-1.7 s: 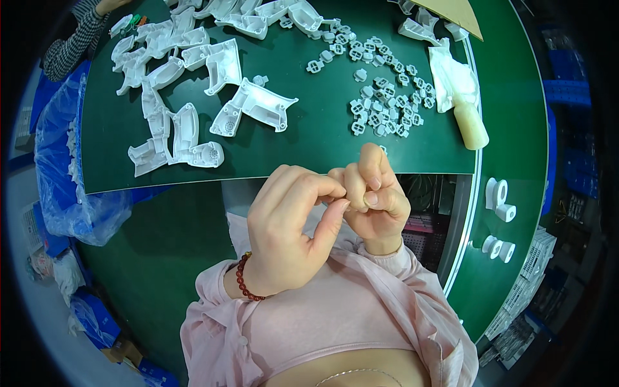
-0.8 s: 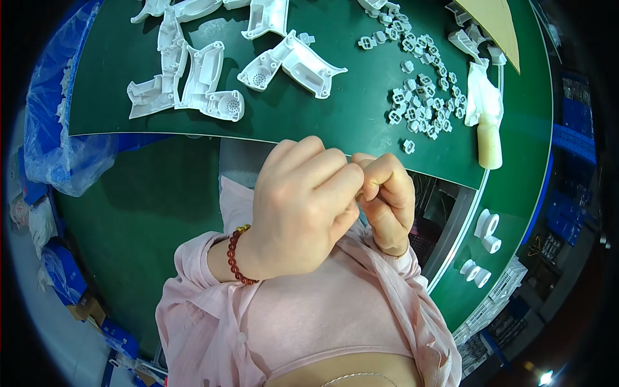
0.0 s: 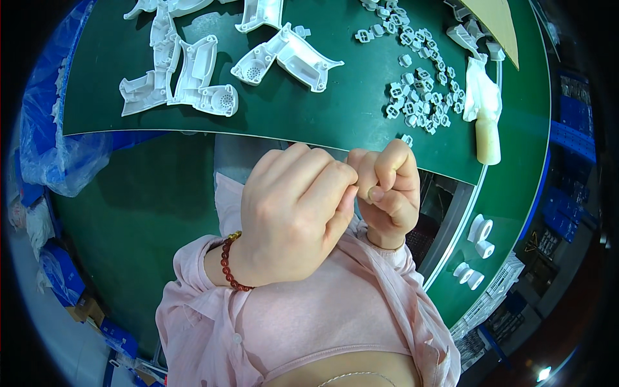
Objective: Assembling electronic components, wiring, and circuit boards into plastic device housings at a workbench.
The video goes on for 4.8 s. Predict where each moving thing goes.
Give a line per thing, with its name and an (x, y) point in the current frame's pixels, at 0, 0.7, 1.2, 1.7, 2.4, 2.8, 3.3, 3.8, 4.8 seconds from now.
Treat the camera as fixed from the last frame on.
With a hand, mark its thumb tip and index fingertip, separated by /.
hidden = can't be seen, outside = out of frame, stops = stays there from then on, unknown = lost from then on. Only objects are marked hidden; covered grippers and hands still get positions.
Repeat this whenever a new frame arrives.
left hand: (343, 187)/(340, 187) (327, 187)/(333, 185) (348, 181)/(336, 200) (295, 241)/(314, 237) (300, 243)/(323, 243) (298, 247)/(326, 243) (210, 245)/(233, 242) (167, 244)/(190, 243) (161, 218)/(183, 229)
right hand: (373, 195)/(385, 184) (368, 200)/(381, 186) (362, 208)/(371, 197) (331, 242)/(317, 236) (328, 250)/(317, 251) (323, 251)/(313, 248) (260, 248)/(247, 247) (225, 247)/(211, 247) (211, 228)/(199, 228)

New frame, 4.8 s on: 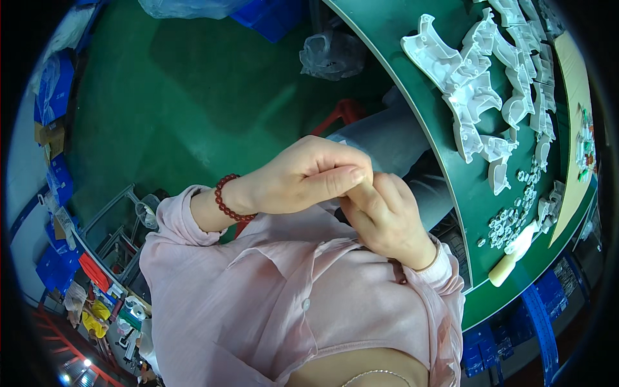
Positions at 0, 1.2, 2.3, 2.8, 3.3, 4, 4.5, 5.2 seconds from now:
white plastic housing half with speaker grille: (499, 158) (499, 158) (499, 158) (499, 158) (499, 158) (487, 150) (504, 191) (508, 194)
white battery holder with wired circuit board and green speaker: hidden hidden (565, 156) (575, 206) (559, 239) (516, 211) (505, 217) (510, 218)
left hand: (361, 177)/(356, 199) (361, 188)/(364, 199) (576, 129)/(566, 127) (570, 225)/(582, 208) (552, 246)/(576, 258) (469, 141)/(490, 128) (520, 183)/(522, 161) (517, 211)/(524, 174)
right hand: (350, 204)/(347, 198) (390, 255)/(391, 258) (567, 158)/(564, 152) (567, 216)/(569, 202) (533, 248)/(556, 215) (511, 224)/(507, 218) (497, 228)/(493, 225) (493, 227)/(499, 227)

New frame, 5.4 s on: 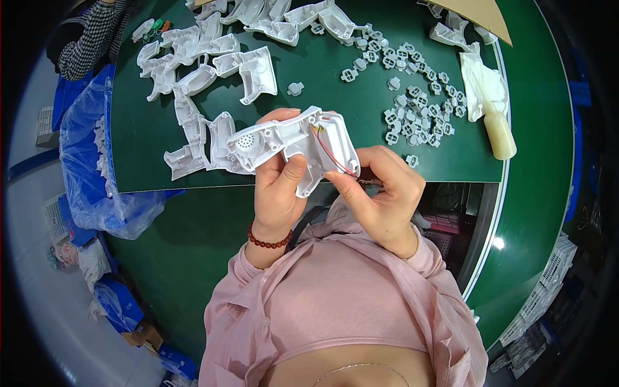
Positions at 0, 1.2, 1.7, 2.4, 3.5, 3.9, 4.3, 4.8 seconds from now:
white plastic housing half with speaker grille: (293, 146) (273, 125) (256, 163) (328, 208) (315, 215) stops
white battery holder with wired circuit board and green speaker: (336, 145) (307, 125) (291, 154) (343, 227) (315, 230) stops
left hand: (298, 153)/(291, 107) (279, 127)/(279, 95) (277, 167)/(260, 127) (326, 202)/(342, 194) (308, 193)/(335, 195) (312, 202)/(337, 197) (315, 206)/(338, 194) (322, 204)/(338, 192)
right hand: (330, 174)/(348, 161) (346, 144)/(334, 137) (364, 159)/(366, 131) (345, 149)/(346, 134) (331, 184)/(323, 175) (325, 184)/(317, 177) (323, 189)/(316, 181) (326, 196)/(317, 186)

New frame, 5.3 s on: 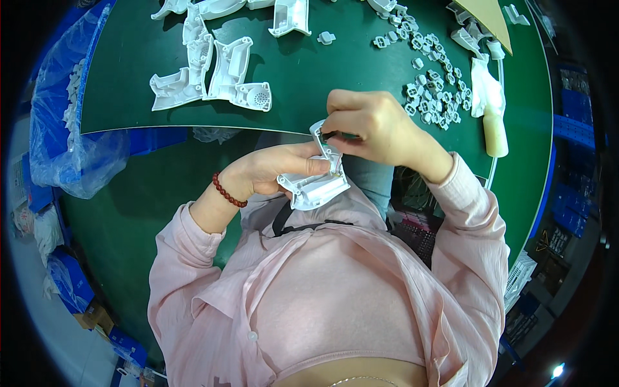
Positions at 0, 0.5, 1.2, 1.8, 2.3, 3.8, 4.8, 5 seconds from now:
white plastic housing half with speaker grille: (314, 174) (315, 170) (310, 168) (304, 165) (308, 167) (316, 173) (315, 172) (308, 170)
white battery holder with wired circuit board and green speaker: (321, 192) (321, 188) (318, 185) (308, 183) (310, 185) (315, 189) (315, 187) (320, 186)
left hand: (325, 164)/(340, 159) (321, 156)/(337, 152) (317, 148)/(333, 150) (309, 131)/(310, 156) (312, 137)/(295, 161) (314, 147)/(298, 160) (313, 145)/(303, 159) (308, 132)/(321, 156)
right hand: (338, 138)/(334, 129) (351, 128)/(339, 114) (343, 142)/(328, 128) (342, 151)/(343, 112) (342, 143)/(339, 132) (332, 131)/(342, 139) (332, 141)/(326, 129) (340, 130)/(333, 127)

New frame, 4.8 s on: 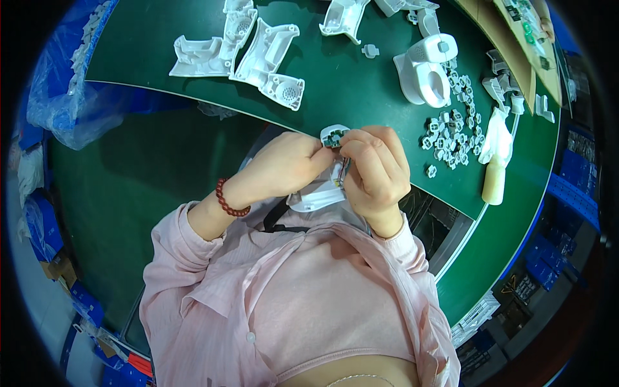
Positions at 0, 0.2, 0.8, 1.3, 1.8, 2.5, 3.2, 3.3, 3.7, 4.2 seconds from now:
white plastic housing half with speaker grille: (323, 181) (318, 178) (325, 188) (333, 184) (332, 185) (333, 181) (337, 181) (337, 181) (336, 182) (333, 178)
white battery holder with wired circuit board and green speaker: (321, 197) (328, 198) (334, 209) (341, 205) (340, 206) (340, 202) (347, 203) (346, 203) (346, 202) (342, 201)
left hand: (328, 154)/(313, 165) (328, 141)/(333, 168) (329, 152)/(347, 157) (340, 153)/(351, 150) (340, 153)/(350, 148) (346, 150)/(350, 141) (335, 146)/(353, 147) (336, 146)/(354, 148) (337, 146)/(353, 147) (332, 144)/(348, 142)
right hand: (351, 157)/(352, 146) (360, 149)/(357, 146) (355, 168)/(359, 161) (361, 170)/(369, 161) (364, 168)/(370, 161) (357, 166)/(362, 162) (373, 174)/(381, 165) (369, 175)/(378, 167) (361, 173)/(369, 169) (362, 176)/(360, 164)

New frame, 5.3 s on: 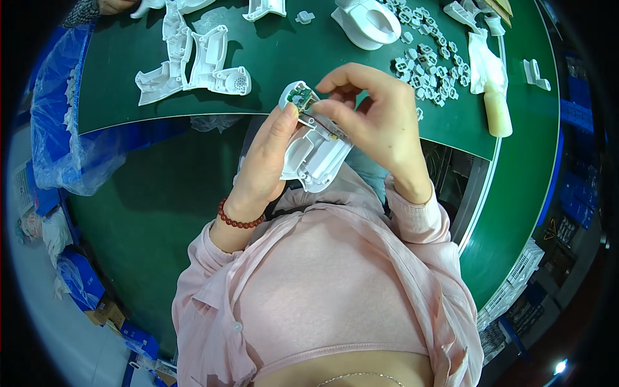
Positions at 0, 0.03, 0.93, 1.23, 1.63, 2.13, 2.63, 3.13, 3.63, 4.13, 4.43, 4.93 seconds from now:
white plastic housing half with speaker grille: (306, 143) (306, 143) (307, 142) (313, 146) (317, 144) (316, 139) (325, 142) (321, 150) (333, 149) (330, 143) (331, 144) (344, 144)
white battery holder with wired circuit board and green speaker: (326, 164) (327, 164) (327, 162) (332, 169) (337, 167) (337, 166) (346, 166) (342, 172) (349, 174) (343, 167) (345, 167) (351, 165)
small grey plastic button: (400, 65) (400, 65) (400, 65) (400, 65) (400, 65) (400, 65) (400, 65) (400, 65) (400, 65) (400, 68) (402, 73) (410, 101)
left hand: (287, 105)/(319, 101) (287, 105)/(319, 100) (291, 102)/(320, 100) (295, 103)/(334, 115) (299, 100)/(337, 112) (294, 92)/(347, 107) (305, 94)/(349, 102) (323, 115)/(334, 104) (331, 116)/(355, 120) (326, 107)/(349, 114) (333, 112)/(352, 114) (350, 120)/(358, 109)
right hand: (334, 99)/(331, 83) (330, 101)/(328, 84) (326, 98)/(327, 83) (401, 159)/(399, 121) (497, 229)/(517, 217) (538, 294)/(534, 275) (360, 96)/(362, 88) (350, 110)/(358, 102) (415, 98)/(415, 90) (395, 76)/(401, 53) (403, 80)/(401, 57) (401, 108)/(403, 83)

